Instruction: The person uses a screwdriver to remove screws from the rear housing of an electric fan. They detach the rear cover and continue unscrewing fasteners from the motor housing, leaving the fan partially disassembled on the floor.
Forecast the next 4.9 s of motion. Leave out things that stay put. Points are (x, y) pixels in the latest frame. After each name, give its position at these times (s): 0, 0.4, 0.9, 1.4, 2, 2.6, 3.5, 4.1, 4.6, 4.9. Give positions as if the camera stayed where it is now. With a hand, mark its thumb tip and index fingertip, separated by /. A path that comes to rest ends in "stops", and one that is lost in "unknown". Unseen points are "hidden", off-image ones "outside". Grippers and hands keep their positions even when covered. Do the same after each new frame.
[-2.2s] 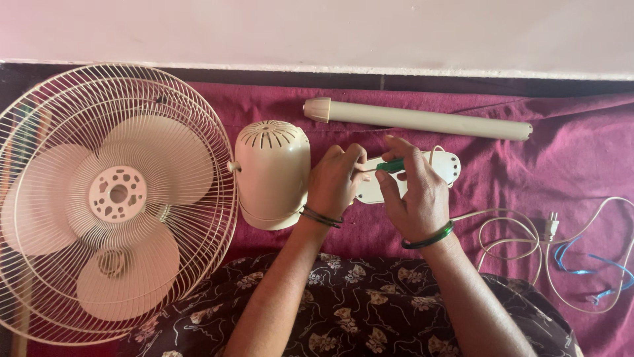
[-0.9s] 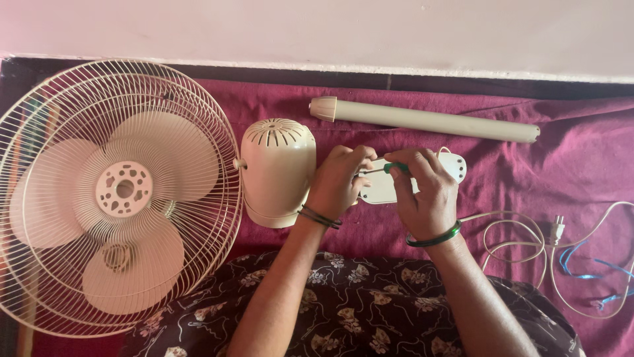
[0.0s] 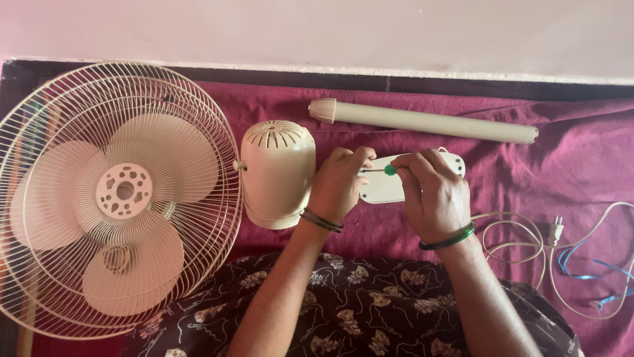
green-handled screwdriver: (390, 170) (391, 172) (487, 137) outside (510, 156) (394, 185) (384, 188) (382, 192) (375, 194) (386, 197)
left hand: (366, 179)/(371, 156) (363, 171)/(366, 161) (384, 174)/(381, 168) (490, 174)/(496, 171) (410, 207)/(410, 201) (363, 197)/(361, 183) (363, 196)/(362, 185) (371, 194)/(371, 190) stops
right hand: (403, 167)/(398, 165) (406, 180)/(395, 169) (501, 136)/(510, 124) outside (530, 140)/(526, 137) (394, 178)/(400, 178) (394, 181)/(388, 187) (391, 200)/(381, 202) (389, 201)/(379, 199) (387, 200)/(386, 185)

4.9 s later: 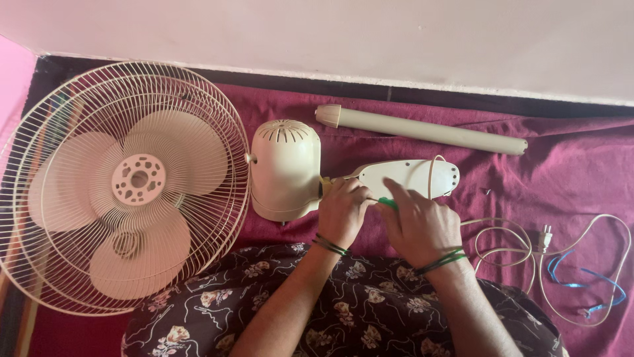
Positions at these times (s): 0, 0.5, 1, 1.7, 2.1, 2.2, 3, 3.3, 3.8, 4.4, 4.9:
left hand: (373, 200)/(368, 197) (389, 262)/(392, 244) unknown
right hand: (387, 205)/(386, 191) (399, 210)/(388, 194) (397, 199)/(389, 191) (389, 203)/(386, 201) (381, 201)/(385, 187) (380, 200)/(387, 189) (384, 201)/(386, 203) (384, 211)/(380, 194) stops

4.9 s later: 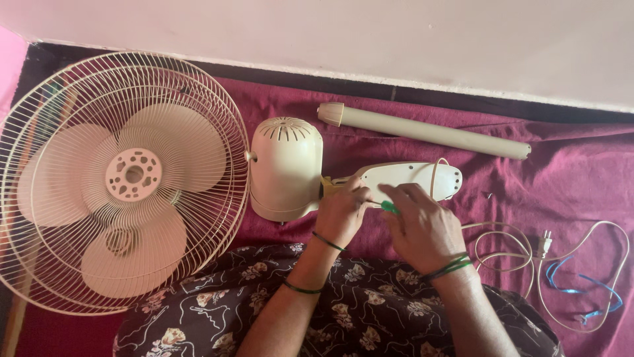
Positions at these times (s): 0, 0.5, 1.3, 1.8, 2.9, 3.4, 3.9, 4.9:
green-handled screwdriver: (387, 206) (379, 203) (392, 210) (392, 205) (466, 206) (458, 232) (432, 217) (427, 216)
left hand: (371, 201)/(371, 199) (371, 203)/(374, 196) (371, 200)/(369, 199) (370, 202)/(370, 199) (360, 195)/(363, 190) (369, 186)/(353, 188) (358, 189)/(363, 187) (358, 189)/(363, 185)
right hand: (392, 209)/(387, 194) (396, 207)/(383, 204) (394, 210)/(397, 200) (389, 211)/(390, 192) (474, 209)/(476, 192) (470, 231)/(469, 220) (438, 215)/(439, 205) (433, 212)/(433, 202)

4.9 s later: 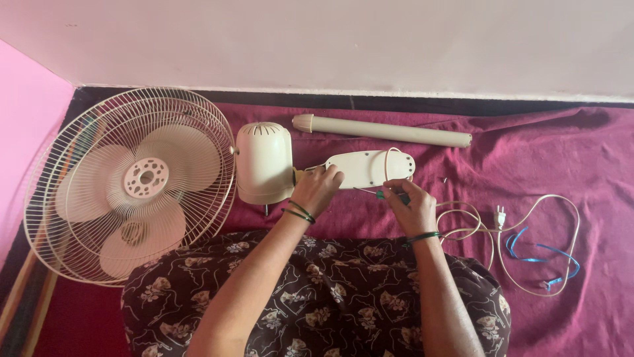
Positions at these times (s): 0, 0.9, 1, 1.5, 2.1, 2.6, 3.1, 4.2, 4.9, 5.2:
green-handled screwdriver: (382, 195) (462, 172) (505, 183) (522, 183) (470, 172) (434, 183) (406, 165) (402, 164) stops
left hand: (330, 182)/(334, 178) (400, 183)/(394, 180) (428, 188)/(425, 185) (438, 179)/(444, 175) (395, 174)/(399, 167) (371, 193)/(369, 170) (389, 191)/(375, 155) (387, 199)/(377, 160) (387, 196)/(379, 158) (388, 171)/(392, 164)
right hand: (386, 191)/(387, 184) (476, 181)/(478, 172) (521, 191)/(522, 183) (537, 196)/(536, 188) (480, 189)/(479, 168) (446, 182)/(443, 175) (411, 161)/(415, 159) (407, 163)/(401, 158) (406, 183)/(393, 172) (408, 177)/(391, 168)

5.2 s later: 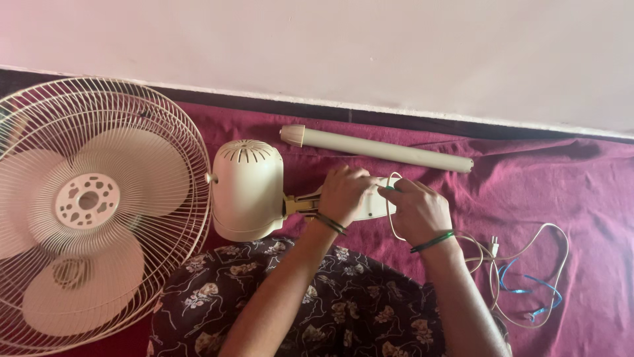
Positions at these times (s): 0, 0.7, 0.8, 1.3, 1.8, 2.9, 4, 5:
right hand: (398, 200)/(380, 189) (395, 189)/(387, 184) (397, 190)/(386, 185) (397, 184)/(392, 182) (395, 188)/(388, 171) (394, 170)/(400, 165) (400, 174)/(400, 158) (402, 196)/(387, 191)

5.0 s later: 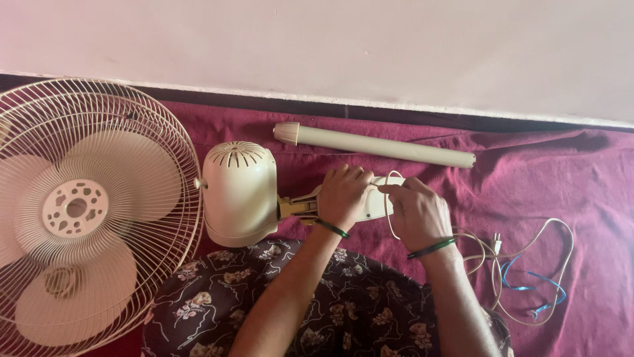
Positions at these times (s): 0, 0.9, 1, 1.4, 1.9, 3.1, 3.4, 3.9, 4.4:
green-handled screwdriver: (381, 186) (390, 200) (395, 201) (387, 193) (386, 201) (374, 200) (376, 214) (386, 223) (373, 202)
left hand: (372, 187)/(368, 177) (375, 207)/(358, 180) (374, 207)/(359, 178) (372, 209)/(364, 179) (369, 208)/(366, 176) (366, 203)/(365, 174) (365, 200)/(366, 174) (367, 207)/(366, 175) (366, 208)/(365, 175)
right hand: (401, 195)/(385, 190) (396, 200)/(390, 192) (400, 200)/(391, 194) (397, 204)/(389, 194) (389, 210)/(386, 196) (384, 221)/(381, 201) (375, 223)/(369, 199) (383, 212)/(375, 197) (372, 222)/(374, 195)

